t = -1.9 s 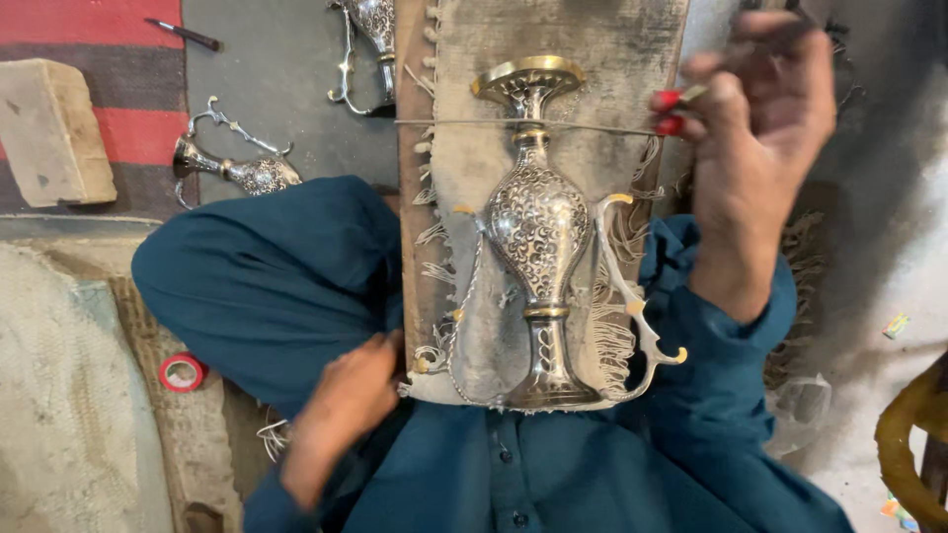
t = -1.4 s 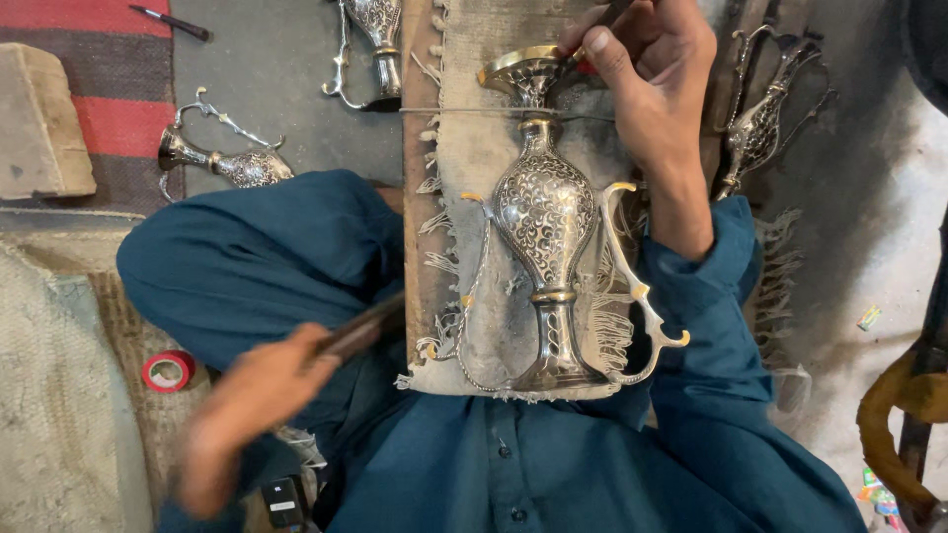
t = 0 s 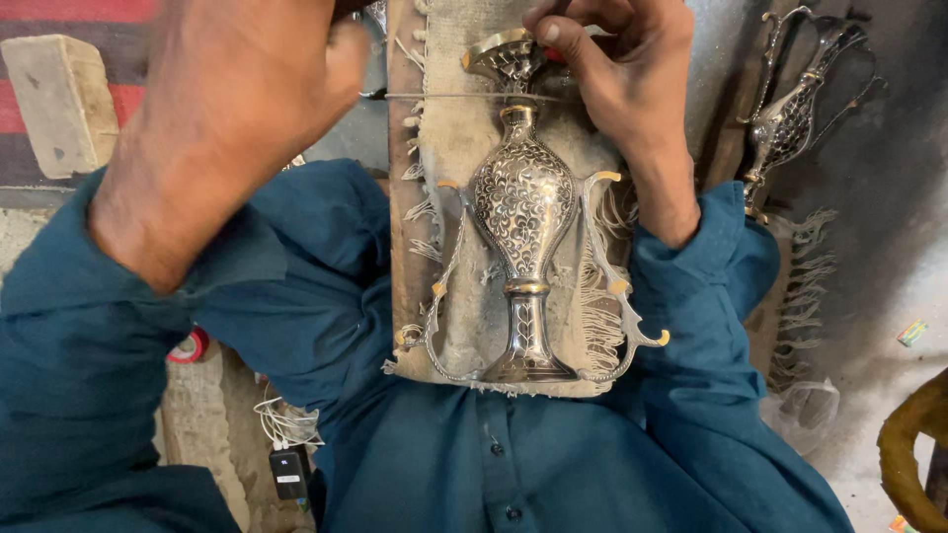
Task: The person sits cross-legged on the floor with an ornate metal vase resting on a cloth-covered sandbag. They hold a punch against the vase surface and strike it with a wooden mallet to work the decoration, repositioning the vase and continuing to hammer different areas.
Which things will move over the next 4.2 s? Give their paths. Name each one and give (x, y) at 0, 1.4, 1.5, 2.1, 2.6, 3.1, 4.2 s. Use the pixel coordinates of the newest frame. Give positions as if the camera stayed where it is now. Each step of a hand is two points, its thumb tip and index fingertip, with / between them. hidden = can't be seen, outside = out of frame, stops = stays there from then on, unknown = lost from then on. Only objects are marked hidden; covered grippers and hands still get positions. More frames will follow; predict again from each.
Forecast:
dark wooden mallet stick: (347, 6) (373, 16) (385, 15) (387, 11) (365, 9) (359, 38) (274, 27)
small metal punch: (551, 15) (551, 34) (553, 31) (552, 24) (546, 24) (574, 23) (570, 27)
left hand: (306, 37)/(329, 3) (299, 38)/(321, 15) (297, 38)/(316, 16) (288, 46)/outside (300, 45)/outside (289, 81)/(297, 0) (298, 63)/(315, 25)
right hand: (549, 19)/(562, 13) (545, 49)/(561, 26) (545, 50)/(560, 28) (546, 46)/(552, 28) (540, 40)/(551, 23) outside (558, 37)/(586, 6)

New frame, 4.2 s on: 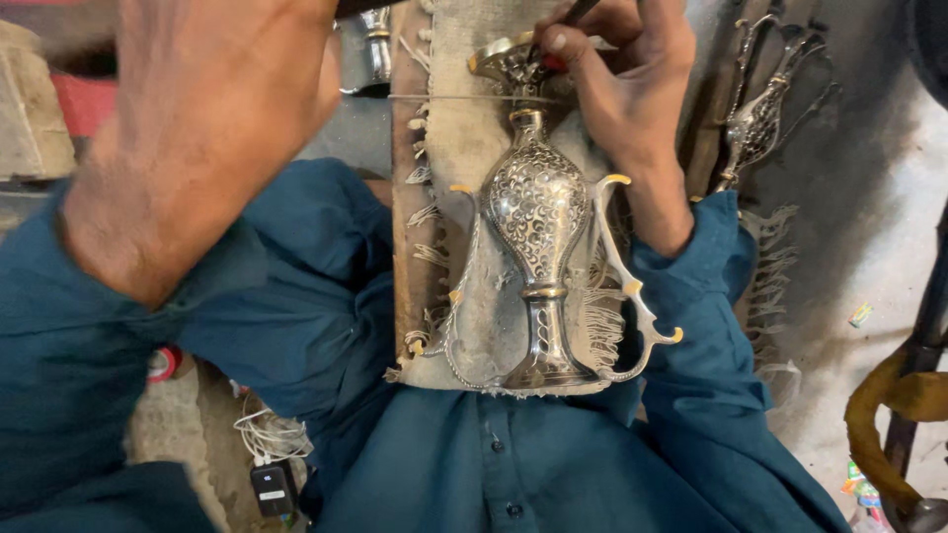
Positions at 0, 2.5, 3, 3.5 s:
dark wooden mallet stick: (350, 6) hidden hidden (362, 26)
right hand: (557, 28)/outside (554, 36)/(585, 5) (555, 36)/outside (586, 10)/outside

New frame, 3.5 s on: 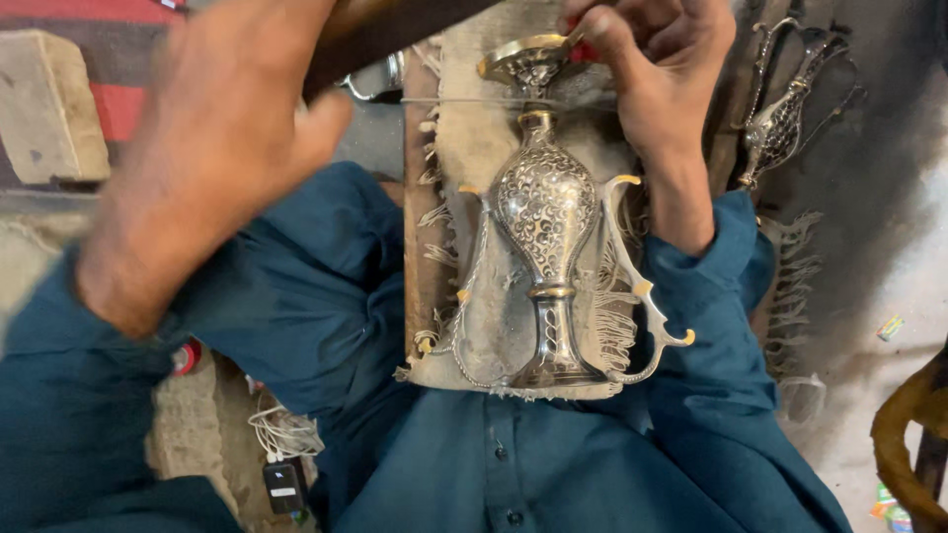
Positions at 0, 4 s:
dark wooden mallet stick: (370, 33) (320, 190)
left hand: (336, 101)/outside (346, 239)/(332, 197)
right hand: (593, 15)/outside (518, 440)/(485, 467)

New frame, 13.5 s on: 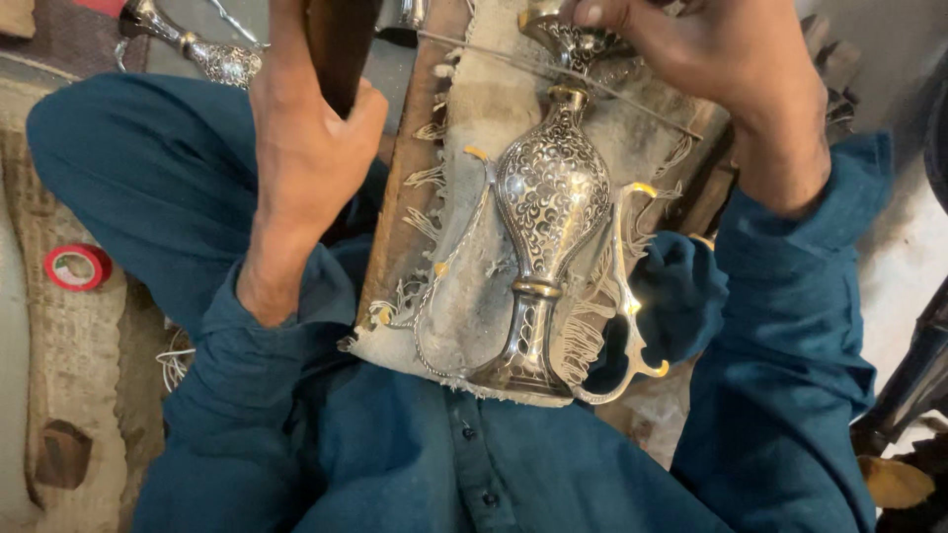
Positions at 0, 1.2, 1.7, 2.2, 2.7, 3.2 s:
dark wooden mallet stick: (341, 41) (389, 24) (357, 25) (387, 11) (317, 13) (382, 20)
left hand: (360, 81)/outside (352, 53)/outside (355, 55)/outside (355, 60)/outside (343, 50)/outside (352, 76)/outside

